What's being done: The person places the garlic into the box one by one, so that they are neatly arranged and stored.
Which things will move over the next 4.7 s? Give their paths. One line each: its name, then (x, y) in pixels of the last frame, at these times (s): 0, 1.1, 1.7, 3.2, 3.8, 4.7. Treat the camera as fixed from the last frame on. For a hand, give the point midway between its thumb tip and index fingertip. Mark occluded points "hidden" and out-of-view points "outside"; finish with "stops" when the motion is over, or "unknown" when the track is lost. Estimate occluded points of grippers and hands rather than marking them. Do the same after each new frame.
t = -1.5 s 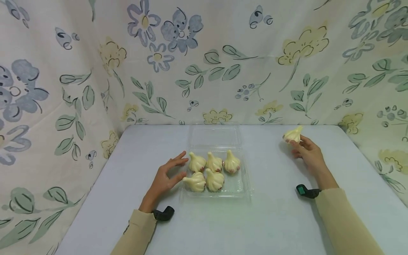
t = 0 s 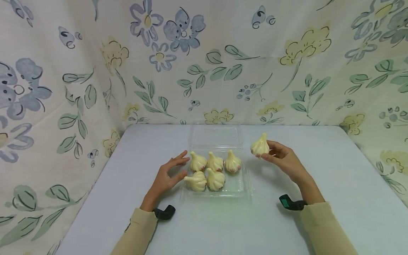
garlic bulb: (260, 147) (237, 172) (234, 180) stops
right hand: (263, 150) (241, 174) (235, 181) (242, 171) (255, 147) (240, 135)

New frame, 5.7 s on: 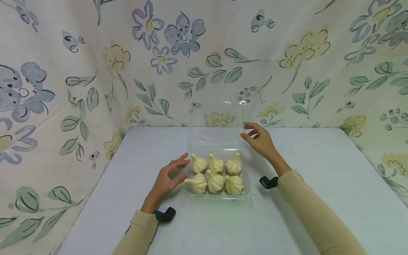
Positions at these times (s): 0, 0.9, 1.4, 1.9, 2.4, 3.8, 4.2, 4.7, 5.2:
clear plastic clamshell box: (217, 173) (217, 173) (217, 172) (217, 173) (216, 173) (214, 158) (213, 156) (213, 155) (213, 152)
left hand: (187, 169) (187, 169) (186, 170) (182, 164) (183, 166) (185, 161) (184, 162) (181, 159) (183, 166)
right hand: (242, 129) (250, 146) (252, 160) (253, 162) (248, 168) (245, 161) (244, 161) (244, 162) (242, 165)

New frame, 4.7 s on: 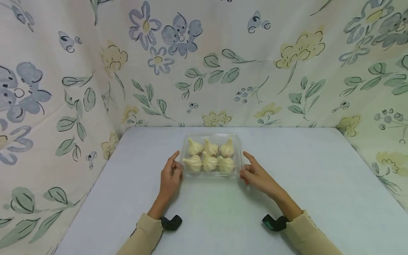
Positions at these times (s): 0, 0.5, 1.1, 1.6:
left hand: (179, 159) (180, 166) stops

